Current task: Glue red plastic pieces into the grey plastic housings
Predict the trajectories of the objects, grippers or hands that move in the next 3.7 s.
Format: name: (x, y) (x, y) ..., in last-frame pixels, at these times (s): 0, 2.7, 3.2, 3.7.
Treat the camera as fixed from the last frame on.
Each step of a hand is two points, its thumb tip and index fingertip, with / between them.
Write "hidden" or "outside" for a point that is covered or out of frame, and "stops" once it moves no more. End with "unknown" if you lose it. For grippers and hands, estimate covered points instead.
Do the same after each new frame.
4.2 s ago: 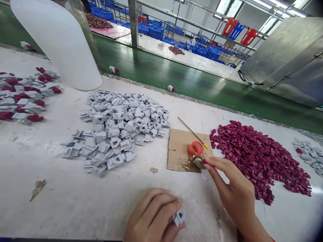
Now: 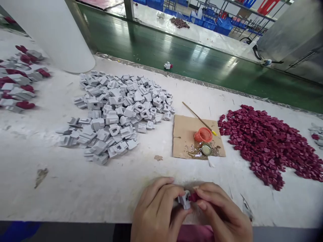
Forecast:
grey plastic housing: hidden hidden (164, 131) (190, 208)
red plastic piece: hidden hidden (230, 161) (211, 149)
left hand: (184, 205)/(183, 198) (164, 120)/(168, 117) (163, 138)/(164, 129) (194, 220)/(191, 203)

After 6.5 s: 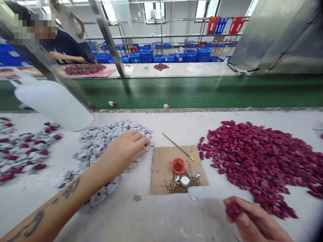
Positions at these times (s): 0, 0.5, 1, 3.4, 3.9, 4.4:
grey plastic housing: (150, 144) (153, 186) outside hidden hidden hidden
red plastic piece: hidden (194, 189) (182, 189) hidden hidden hidden
grey plastic housing: hidden hidden hidden (153, 144) (157, 189) outside

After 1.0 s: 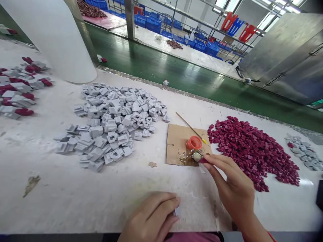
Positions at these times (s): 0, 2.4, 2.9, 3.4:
grey plastic housing: hidden (179, 117) (181, 157) (184, 212)
left hand: (172, 214)/(181, 204) (177, 121)/(183, 117) unknown

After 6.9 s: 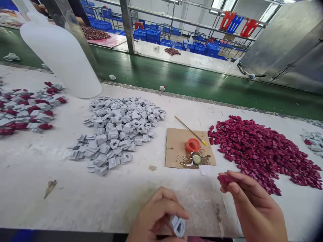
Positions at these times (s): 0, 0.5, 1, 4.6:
red plastic piece: (225, 179) (203, 160) (199, 158) hidden
right hand: (229, 183)/(226, 175) (208, 163)/(205, 159) (204, 163)/(201, 160) (206, 169)/(201, 163)

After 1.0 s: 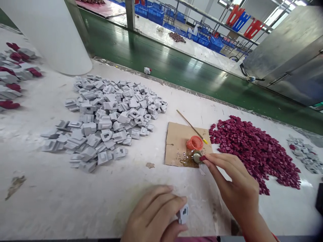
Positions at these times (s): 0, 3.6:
left hand: (181, 221)/(185, 205) (178, 215)/(180, 199)

